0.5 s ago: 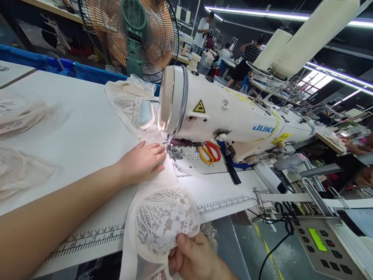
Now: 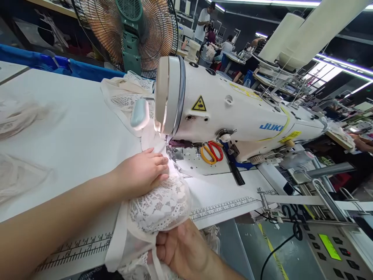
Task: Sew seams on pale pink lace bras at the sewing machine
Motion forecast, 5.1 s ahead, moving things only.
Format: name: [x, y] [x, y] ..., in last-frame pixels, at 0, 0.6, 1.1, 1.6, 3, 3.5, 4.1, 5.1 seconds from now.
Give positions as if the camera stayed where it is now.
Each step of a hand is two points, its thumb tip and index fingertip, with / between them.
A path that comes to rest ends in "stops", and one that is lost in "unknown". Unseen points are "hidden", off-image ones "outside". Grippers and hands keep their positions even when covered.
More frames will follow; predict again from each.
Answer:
pale pink lace bra: [153, 212] [130, 212] [128, 210] [121, 226] [127, 240] [120, 216] [122, 192] [129, 187]
left hand: [166, 175]/[166, 175] [169, 171]/[168, 168] [166, 176]/[166, 166] [160, 197]/[167, 197] [164, 205]/[174, 196] [156, 184]/[169, 186] [157, 164]/[166, 170] [145, 160]/[150, 165]
right hand: [180, 226]/[150, 224] [151, 199]/[144, 186] [148, 199]/[140, 189] [133, 257]/[128, 235] [177, 195]/[180, 201] [171, 188]/[174, 193] [165, 183]/[169, 166] [167, 189]/[167, 179]

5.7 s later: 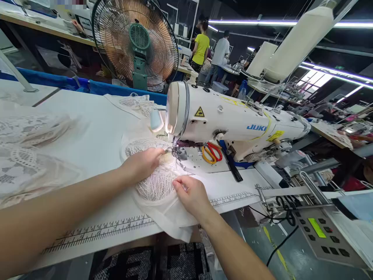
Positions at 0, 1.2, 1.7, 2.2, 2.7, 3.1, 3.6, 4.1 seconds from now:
pale pink lace bra: [154, 185] [159, 186] [157, 179] [164, 171] [161, 162] [160, 159] [161, 161] [164, 160]
left hand: [156, 160]/[161, 158] [157, 164]/[167, 158] [158, 155]/[168, 153] [159, 169]/[160, 170] [151, 172]/[153, 153] [153, 158]/[154, 143] [155, 150]/[150, 144] unknown
right hand: [173, 182]/[169, 184] [179, 177]/[174, 167] [176, 173]/[173, 162] [187, 185]/[177, 178] [184, 179]/[175, 167] [179, 178]/[174, 159] [186, 182]/[179, 171] [193, 189]/[180, 180]

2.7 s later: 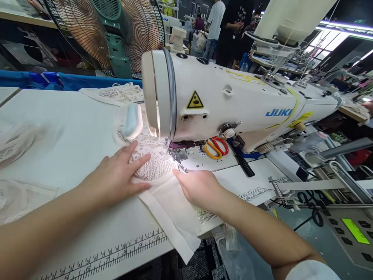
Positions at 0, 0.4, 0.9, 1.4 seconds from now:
left hand: [146, 181]/[147, 156] [146, 163]/[146, 143] [147, 154]/[141, 146] unknown
right hand: [185, 185]/[174, 171] [180, 184]/[172, 161] [189, 189]/[180, 175] [197, 195]/[182, 185]

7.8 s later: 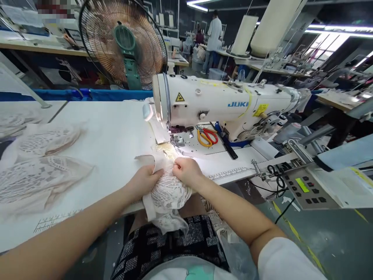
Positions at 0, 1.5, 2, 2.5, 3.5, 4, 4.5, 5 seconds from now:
pale pink lace bra: [166, 191] [173, 201] [174, 201] [176, 196] [176, 188] [172, 176] [164, 165] [157, 161]
left hand: [170, 173]/[160, 179] [158, 146]/[158, 148] [164, 160]/[169, 152] [166, 150]/[170, 145] [168, 149]/[170, 145] [166, 140]/[166, 141] [169, 148]/[169, 154] [172, 148]/[169, 155]

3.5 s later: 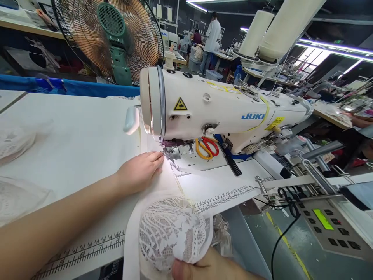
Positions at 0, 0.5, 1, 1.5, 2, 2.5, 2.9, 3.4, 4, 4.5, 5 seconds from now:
pale pink lace bra: [169, 229] [164, 211] [153, 194] [144, 189] [138, 192] [123, 199] [125, 223] [121, 213] [125, 193] [127, 183] [127, 185]
left hand: [160, 167]/[163, 159] [158, 154]/[159, 153] [161, 167]/[161, 171] [165, 166]/[162, 173] [164, 170]/[156, 169] [153, 168]/[161, 158] [155, 187]/[167, 182] [159, 183]/[167, 184] [154, 168]/[166, 171] [153, 159]/[163, 159] [140, 163]/[140, 172]
right hand: [173, 273]/[148, 250] [169, 244]/[141, 239] [156, 210]/[129, 205] [142, 194]/[131, 173] [141, 190]/[125, 178] unknown

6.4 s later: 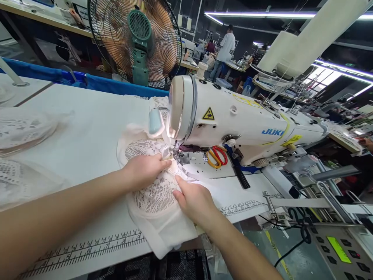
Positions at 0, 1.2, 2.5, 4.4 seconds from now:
pale pink lace bra: [156, 194] [157, 191] [160, 171] [166, 170]
left hand: [152, 170]/[168, 163] [162, 164]/[169, 161] [152, 187]/[156, 157] unknown
right hand: [176, 193]/[175, 178] [178, 185]/[176, 172] [184, 188]/[177, 175] [184, 187]/[179, 178]

